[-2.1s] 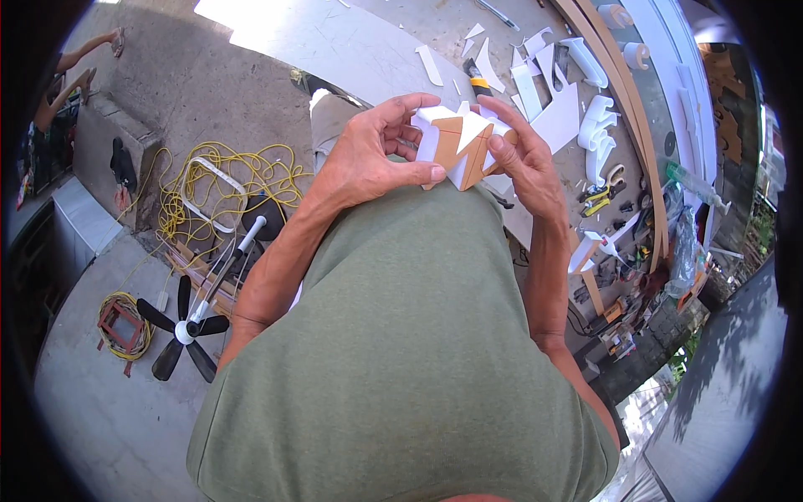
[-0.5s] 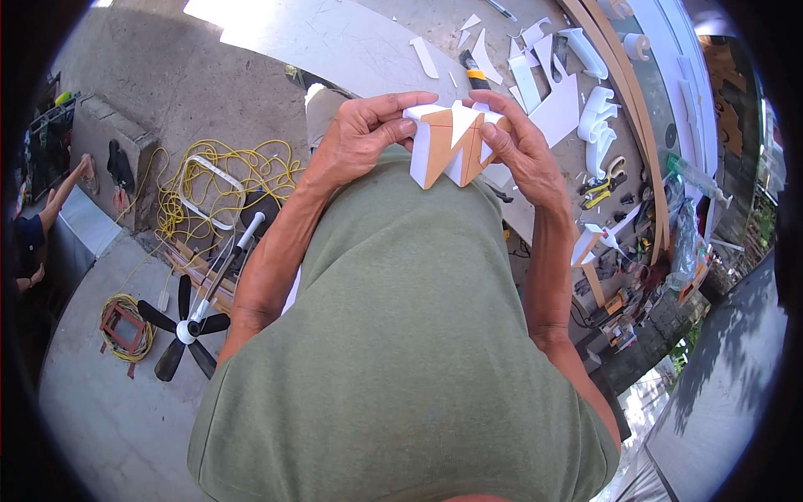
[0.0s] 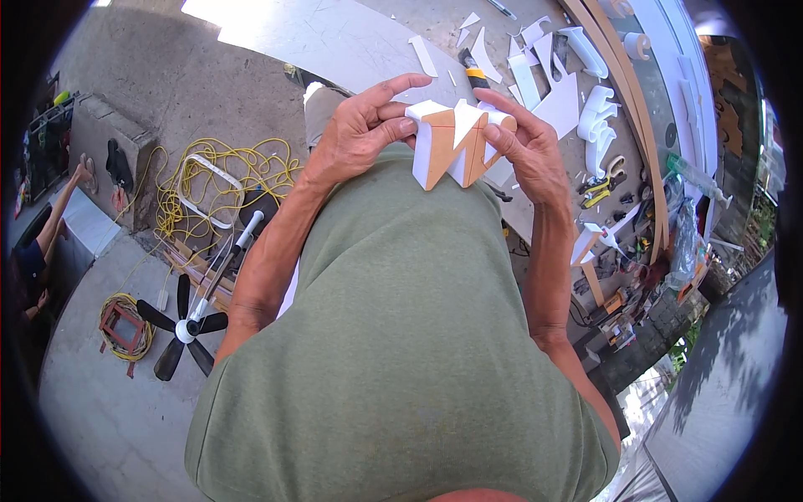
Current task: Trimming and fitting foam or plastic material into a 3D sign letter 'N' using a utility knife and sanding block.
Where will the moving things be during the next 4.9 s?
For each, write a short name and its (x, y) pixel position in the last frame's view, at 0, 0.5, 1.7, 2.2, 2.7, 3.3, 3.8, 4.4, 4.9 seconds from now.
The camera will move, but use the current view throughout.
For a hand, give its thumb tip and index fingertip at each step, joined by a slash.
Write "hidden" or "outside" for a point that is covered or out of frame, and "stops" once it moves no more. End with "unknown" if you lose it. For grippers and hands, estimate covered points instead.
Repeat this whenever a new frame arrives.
3D sign letter with brown face and white sides: (458, 143) (459, 140) (454, 146) (453, 148) (454, 142) (450, 127) (446, 147) (448, 153) (449, 138)
left hand: (414, 126)/(425, 86) (409, 117)/(419, 95) (410, 122)/(421, 104) (410, 125)/(422, 96) (414, 132)/(424, 97) (440, 138)/(422, 103) (416, 145)/(426, 118) (427, 153)/(431, 124) (430, 146)/(426, 107)
right hand: (485, 130)/(479, 99) (486, 128)/(489, 88) (480, 137)/(473, 114) (481, 141)/(473, 114) (483, 136)/(476, 107) (474, 131)/(475, 93) (489, 120)/(468, 106) (472, 135)/(466, 120) (517, 107)/(480, 90)

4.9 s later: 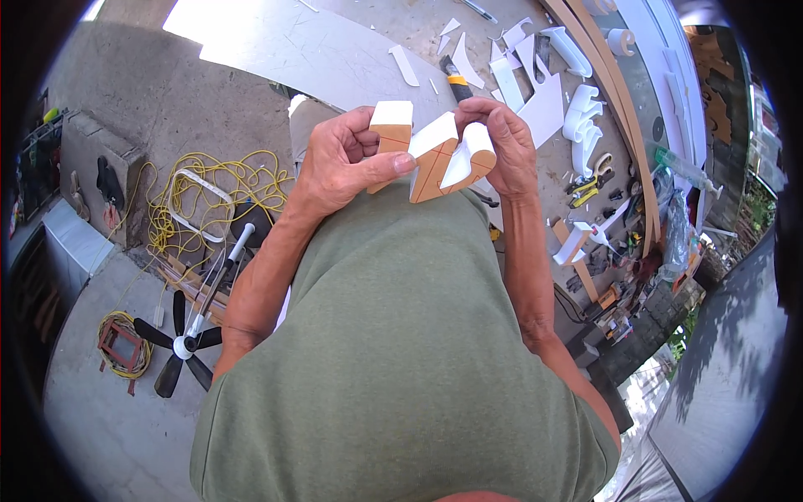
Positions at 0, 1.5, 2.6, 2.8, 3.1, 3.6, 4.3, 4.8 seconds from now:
3D sign letter with brown face and white sides: (430, 151) (428, 123) (405, 132) (404, 133) (404, 137) (376, 126) (346, 109) (338, 101)
clear ballpoint pen with black tip: (479, 10) (479, 10) (479, 10) (479, 10) (479, 10) (479, 10) outside (460, 22)
left hand: (411, 162)/(407, 120) (405, 118)/(405, 125) (401, 176)/(398, 88) (421, 173)/(402, 96) (413, 151)/(400, 105) (363, 123)/(369, 99) (331, 111)/(331, 82) (318, 104)/(319, 73)
right hand: (498, 116)/(461, 99) (469, 113)/(456, 116) (446, 148)/(440, 94) (440, 146)/(434, 96) (430, 132)/(423, 99) (436, 125)/(419, 128) (463, 10)/(467, 4) (471, 30)/(453, 10)

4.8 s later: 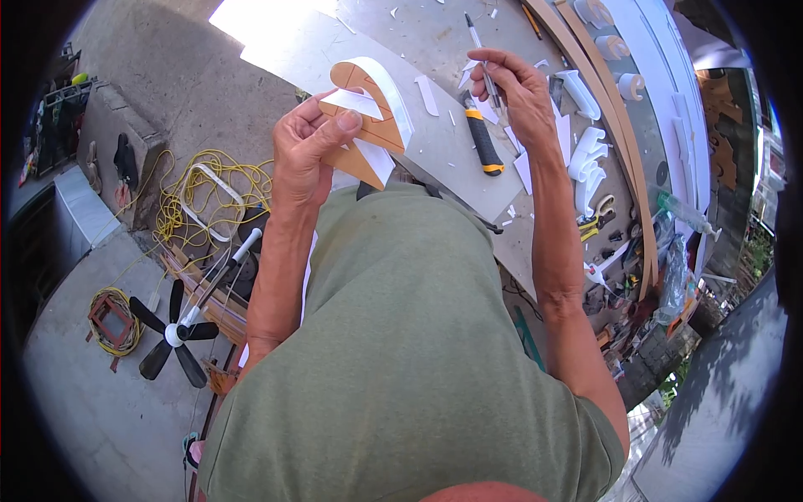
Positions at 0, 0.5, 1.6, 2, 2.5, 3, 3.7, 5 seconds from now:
3D sign letter with brown face and white sides: (366, 119) (385, 124) (385, 124) (391, 127) (390, 123) (380, 109) (382, 107) (447, 117)
clear ballpoint pen with black tip: (482, 60) (491, 174) (490, 179) (493, 169) (494, 176) (485, 197) (490, 193) (511, 160)
left hand: (350, 118)/(352, 91) (370, 120)/(369, 94) (375, 125)/(367, 95) (381, 127)/(371, 96) (380, 123)/(371, 93) (369, 100)/(369, 93) (372, 97)/(373, 95) (401, 146)/(423, 121)
right hand: (491, 69)/(477, 49) (494, 162)/(472, 152) (478, 161)/(463, 152) (477, 153)/(465, 142) (480, 162)/(467, 148) (467, 180)/(457, 173) (475, 177)/(466, 171) (485, 138)/(469, 116)

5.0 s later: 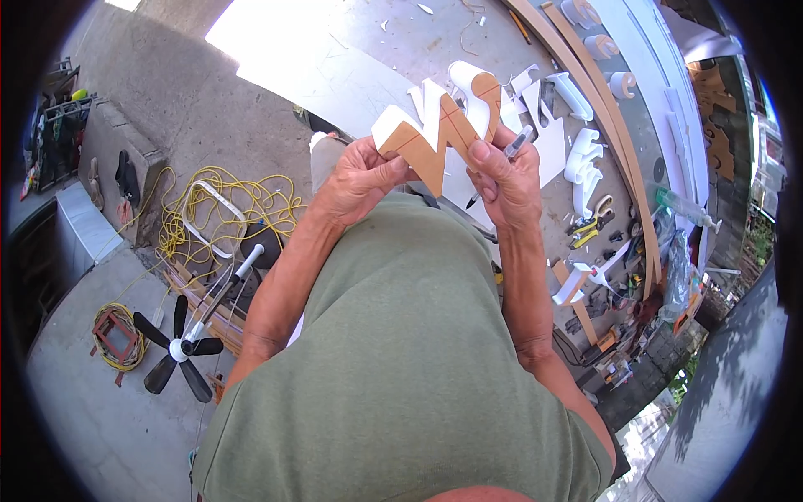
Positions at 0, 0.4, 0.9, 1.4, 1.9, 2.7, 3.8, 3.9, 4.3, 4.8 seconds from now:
3D sign letter with brown face and white sides: (439, 125) (437, 123) (460, 102) (440, 103) (434, 149) (435, 185) (434, 188) (433, 189) (436, 192) (438, 197)
clear ballpoint pen with black tip: (502, 163) (504, 162) (497, 161) (487, 158) (590, 152) (512, 136) (510, 156) (511, 154) (546, 150) (518, 156)
left hand: (395, 156)/(416, 131) (400, 163)/(420, 130) (454, 132)/(441, 96) (439, 117)/(428, 94) (426, 169)/(411, 134) (432, 203)/(418, 175) (415, 203)/(427, 172) (417, 208)/(427, 174) (431, 216)/(426, 180) (434, 217)/(421, 186)
right hand: (476, 144)/(461, 124) (471, 149)/(461, 120) (483, 130)/(467, 117) (462, 136)/(453, 122) (634, 135)/(576, 126) (473, 140)/(472, 139) (473, 168)/(473, 136) (471, 172)/(470, 138) (522, 148)/(501, 141) (483, 155)/(472, 158)

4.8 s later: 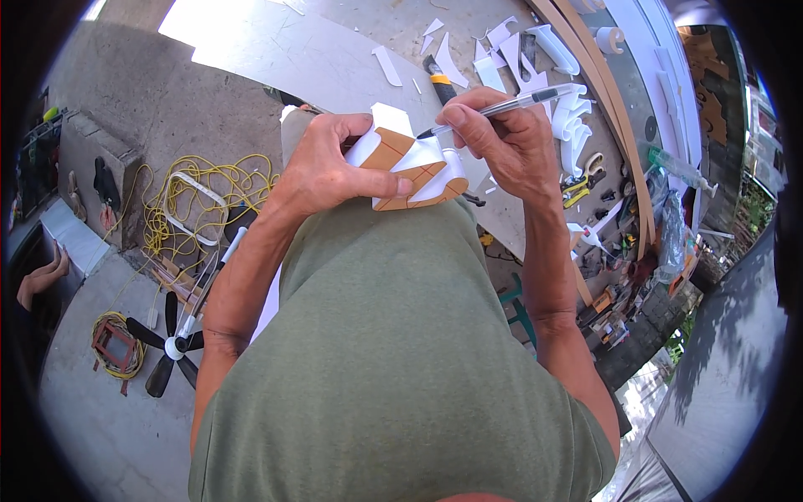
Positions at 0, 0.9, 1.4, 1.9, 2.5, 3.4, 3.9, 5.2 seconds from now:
3D sign letter with brown face and white sides: (408, 162) (402, 159) (404, 164) (399, 155) (402, 158) (425, 179) (422, 184) (408, 163)
clear ballpoint pen with black tip: (496, 110) (489, 108) (484, 108) (538, 110) (530, 116) (447, 101) (441, 111) (477, 111)
left hand: (403, 185)/(390, 151) (395, 179)/(382, 149) (400, 185)/(386, 153) (385, 180)/(380, 138) (398, 185)/(386, 139) (411, 206)/(402, 165) (408, 211)/(407, 169) (388, 179)/(406, 143)
right hand: (453, 111)/(443, 116) (445, 113)/(441, 112) (441, 114)/(438, 114) (505, 98)/(489, 107) (504, 103)/(479, 102) (439, 157)/(410, 117) (435, 162)/(404, 127) (437, 151)/(430, 139)

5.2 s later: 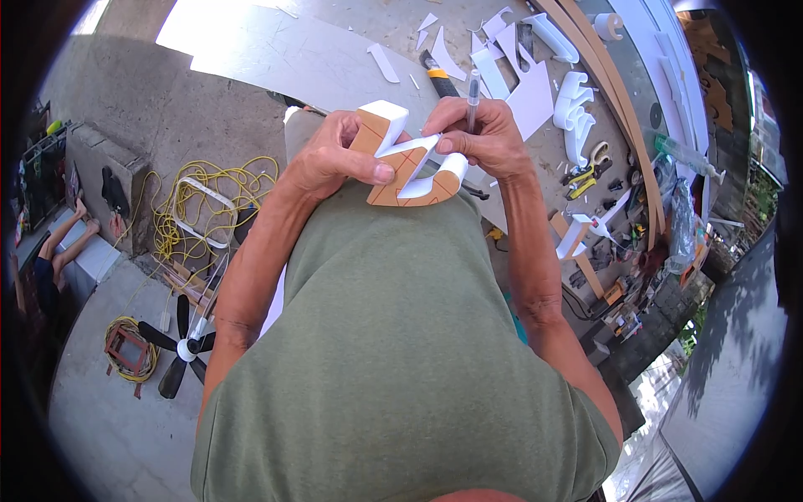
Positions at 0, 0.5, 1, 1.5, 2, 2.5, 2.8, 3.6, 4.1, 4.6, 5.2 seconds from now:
3D sign letter with brown face and white sides: (406, 158) (400, 129) (395, 94) (392, 94) (393, 90) (393, 98) (394, 81) (396, 79) (373, 87) (371, 43) (388, 35)
clear ballpoint pen with black tip: (473, 103) (481, 84) (462, 85) (461, 69) (467, 67) (473, 61) (477, 50) (470, 48) (419, 62) (412, 26) (441, 62)
flat white letter cutout: hidden hidden hidden hidden hidden hidden hidden hidden (338, 85) (287, 67) (340, 42)
left hand: (385, 175)/(405, 138) (389, 143)/(395, 117) (397, 88)/(392, 93) (384, 80)/(389, 80) (351, 66)/(380, 79) (346, 72)/(366, 77) (363, 93)/(368, 99) (349, 80)/(376, 89) (338, 84)/(340, 79) (271, 81)/(272, 73) (315, 64)/(321, 51)
right hand: (435, 145)/(428, 133) (455, 96)/(430, 97) (429, 92)/(423, 106) (422, 84)/(429, 106) (438, 77)/(432, 93) (441, 82)/(440, 94) (439, 72)/(440, 87) (435, 71)/(436, 85) (399, 83)/(403, 97) (403, 33)/(413, 48) (479, 119)/(486, 109)

